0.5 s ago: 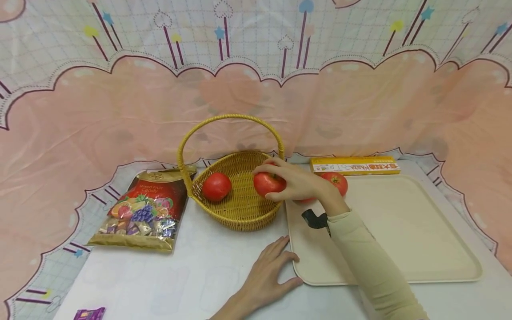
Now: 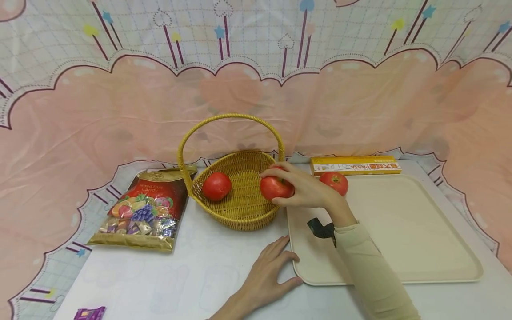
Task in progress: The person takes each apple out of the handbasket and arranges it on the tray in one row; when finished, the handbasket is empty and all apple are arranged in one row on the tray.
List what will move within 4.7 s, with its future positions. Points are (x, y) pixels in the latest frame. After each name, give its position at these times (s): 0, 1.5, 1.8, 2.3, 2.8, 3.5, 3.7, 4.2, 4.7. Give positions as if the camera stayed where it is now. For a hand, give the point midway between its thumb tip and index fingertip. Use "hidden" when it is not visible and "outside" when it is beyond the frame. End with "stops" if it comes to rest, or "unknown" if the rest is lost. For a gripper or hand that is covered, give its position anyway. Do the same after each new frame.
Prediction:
red apple: (277, 186) (302, 184) (311, 181) (319, 180) (331, 175) (346, 172) (351, 172) (358, 172) (362, 175)
right hand: (262, 189) (288, 186) (299, 179) (307, 180) (320, 171) (333, 169) (337, 168) (344, 168) (349, 170)

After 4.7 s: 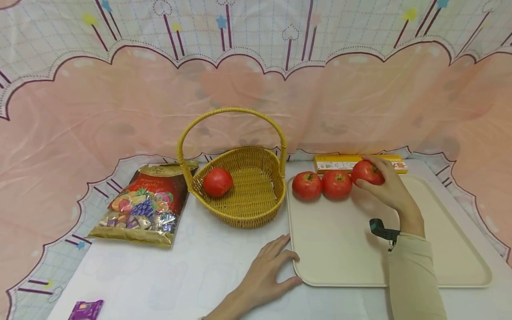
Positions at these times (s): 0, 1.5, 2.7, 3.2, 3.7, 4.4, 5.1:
right hand: (354, 168) (356, 172) (353, 168) (339, 166) (312, 171) (275, 182) (248, 182)

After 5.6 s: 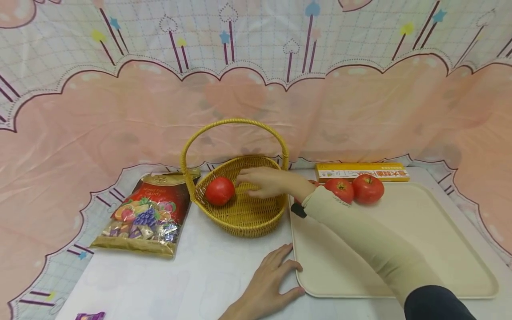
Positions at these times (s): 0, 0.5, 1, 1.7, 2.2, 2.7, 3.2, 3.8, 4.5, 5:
red apple: (220, 191) (220, 191) (223, 193) (225, 196) (225, 200) (224, 203) (224, 203) (223, 198) (228, 194) (236, 191)
right hand: (235, 190) (219, 192) (220, 191) (219, 192) (217, 201) (214, 208) (213, 209) (212, 201) (219, 198) (224, 194)

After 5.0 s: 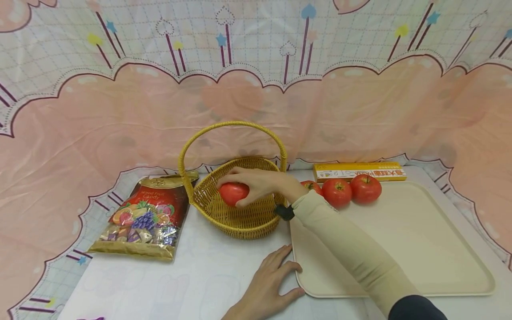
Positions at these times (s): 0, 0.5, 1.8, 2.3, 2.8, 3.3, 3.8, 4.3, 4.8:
red apple: (234, 193) (244, 191) (280, 188) (300, 185) (316, 181) (326, 179) (337, 181) (342, 178) (352, 176)
right hand: (223, 196) (232, 194) (267, 190) (287, 187) (303, 183) (315, 179) (326, 179) (333, 176) (343, 173)

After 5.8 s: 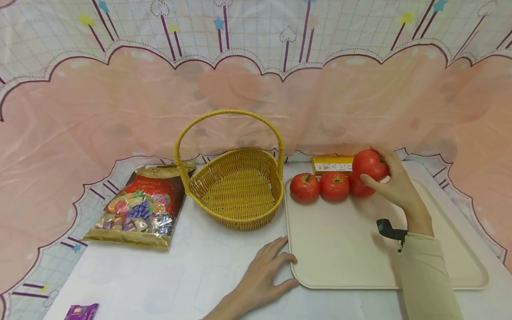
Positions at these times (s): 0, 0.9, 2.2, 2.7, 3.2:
red apple: (370, 166) (383, 168) (394, 173) (392, 177) (392, 179)
right hand: (360, 161) (372, 163) (383, 167) (381, 172) (381, 173)

